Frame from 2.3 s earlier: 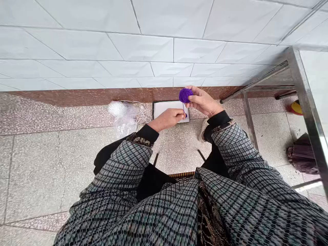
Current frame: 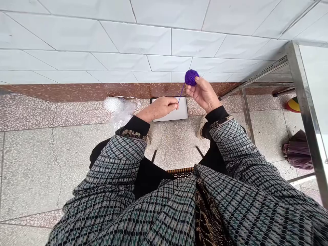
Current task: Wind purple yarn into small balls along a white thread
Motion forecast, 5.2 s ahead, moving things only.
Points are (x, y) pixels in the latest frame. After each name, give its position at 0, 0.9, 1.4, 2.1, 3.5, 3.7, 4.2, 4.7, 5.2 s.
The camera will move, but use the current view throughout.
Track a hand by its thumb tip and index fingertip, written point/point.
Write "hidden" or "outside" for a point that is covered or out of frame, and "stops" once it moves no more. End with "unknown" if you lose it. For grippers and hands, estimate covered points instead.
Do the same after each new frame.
larger purple yarn ball: (192, 78) (187, 82) (182, 95) (185, 98) (178, 110) (182, 93) (177, 110) (183, 88) (188, 79)
tiny purple yarn ball: hidden (165, 99) hidden hidden (171, 109) stops
left hand: (177, 106)/(176, 111) (179, 114)/(178, 118) (170, 100)/(170, 104) (170, 100)/(170, 104) (171, 101)/(171, 105) (172, 100)/(172, 104) (171, 102)/(171, 106) (179, 111)/(178, 116) (173, 103)/(172, 108)
right hand: (190, 72)/(189, 76) (184, 78)/(186, 82) (179, 93)/(177, 90) (183, 98)/(180, 92) (179, 114)/(176, 106) (181, 92)/(180, 88) (179, 114)/(176, 106) (181, 86)/(184, 85) (185, 77)/(187, 78)

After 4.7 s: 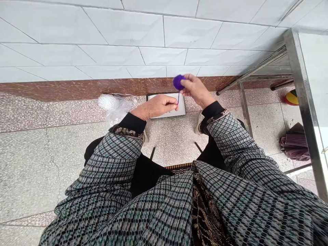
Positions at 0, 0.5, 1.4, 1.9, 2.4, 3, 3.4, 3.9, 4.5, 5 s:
larger purple yarn ball: (179, 83) (184, 72) (175, 90) (173, 100) (174, 86) (170, 95) (174, 96) (179, 79) (175, 89) (175, 106)
left hand: (176, 107)/(175, 111) (169, 98)/(168, 103) (175, 109)/(172, 114) (164, 100)/(165, 104) (171, 103)/(173, 107) (162, 94)/(164, 98) (174, 107)/(174, 111) (173, 107)/(172, 112) (165, 101)/(166, 105) (169, 105)/(168, 110)
right hand: (177, 81)/(180, 79) (181, 70)/(183, 71) (173, 93)/(174, 87) (173, 103)/(171, 100) (170, 84)/(173, 84) (167, 94)/(166, 92) (172, 98)/(173, 93) (174, 76)/(176, 77) (173, 89)/(171, 84) (174, 110)/(171, 104)

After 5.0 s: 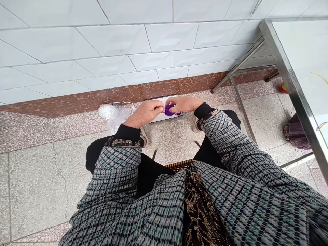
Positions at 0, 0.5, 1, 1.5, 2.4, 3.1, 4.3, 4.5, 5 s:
larger purple yarn ball: (170, 109) (167, 86) (167, 108) (168, 94) (170, 102) (167, 91) (169, 113) (167, 91) (170, 104)
left hand: (163, 109)/(163, 114) (167, 111)/(166, 116) (157, 102)/(158, 106) (171, 116)/(170, 121) (167, 111)/(167, 114) (169, 112)/(171, 116) (160, 105)/(162, 108) (159, 104)/(161, 107) (163, 109)/(165, 111)
right hand: (170, 113)/(166, 108) (165, 85)/(165, 83) (167, 110)/(163, 103) (167, 96)/(169, 90) (169, 104)/(169, 98) (163, 94)/(165, 87) (171, 118)/(166, 114) (165, 91)/(165, 88) (170, 107)/(167, 101)

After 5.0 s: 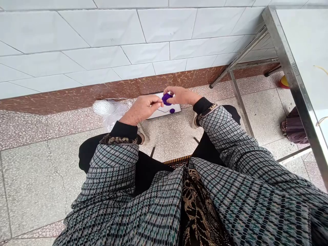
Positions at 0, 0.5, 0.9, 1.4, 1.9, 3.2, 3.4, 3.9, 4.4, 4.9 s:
larger purple yarn ball: (167, 99) (167, 77) (168, 105) (167, 76) (164, 97) (166, 95) (168, 109) (168, 82) (165, 104) (166, 93)
left hand: (160, 104)/(162, 107) (166, 108)/(167, 113) (160, 103)/(161, 106) (167, 110)/(168, 114) (155, 98)/(155, 102) (166, 109)/(165, 114) (158, 104)/(159, 108) (166, 112)/(165, 116) (153, 99)/(154, 102) (165, 108)/(164, 112)
right hand: (167, 102)/(164, 96) (167, 72)/(167, 76) (168, 108)/(165, 102) (166, 76)/(167, 73) (162, 101)/(159, 93) (165, 99)/(164, 91) (170, 114)/(164, 108) (165, 80)/(168, 78) (167, 109)/(162, 102) (163, 97)/(164, 89)

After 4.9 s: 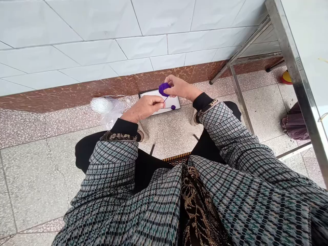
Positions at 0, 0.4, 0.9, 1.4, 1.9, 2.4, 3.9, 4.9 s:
larger purple yarn ball: (165, 90) (162, 98) (163, 75) (165, 98) (164, 70) (162, 100) (167, 106) (164, 94)
tiny purple yarn ball: (173, 107) (166, 110) stops
left hand: (164, 105)/(163, 109) (153, 94)/(153, 98) (165, 105)/(163, 109) (157, 98)/(158, 101) (160, 100)/(163, 103) (151, 95)/(152, 99) (161, 107)/(161, 111) (156, 105)/(156, 108)
right hand: (161, 94)/(163, 85) (161, 102)/(158, 93) (160, 73)/(164, 75) (165, 102)/(161, 97) (160, 66)/(164, 79) (161, 101)/(158, 97) (166, 110)/(164, 103) (159, 95)/(158, 88)

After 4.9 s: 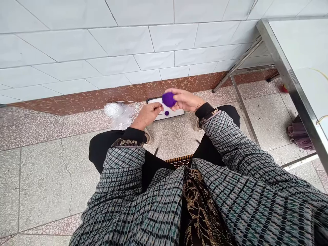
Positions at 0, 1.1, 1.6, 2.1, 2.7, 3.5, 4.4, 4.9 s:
larger purple yarn ball: (169, 99) (170, 105) (171, 88) (169, 108) (172, 110) (159, 93) (168, 108) (166, 106)
tiny purple yarn ball: (167, 113) (167, 113) (167, 113) (167, 113) (167, 113) (167, 113) (167, 113) (153, 112)
left hand: (161, 109)/(162, 112) (168, 114)/(169, 117) (165, 112)/(166, 116) (160, 108)/(161, 111) (165, 112)/(167, 115) (161, 125)/(161, 127) (171, 128)/(168, 130) (163, 119)/(162, 122)
right hand: (165, 99)/(164, 94) (170, 110)/(167, 103) (168, 87)/(169, 86) (170, 110)/(165, 103) (172, 115)/(168, 108) (157, 93)/(161, 91) (167, 111)/(168, 103) (167, 107)/(164, 102)

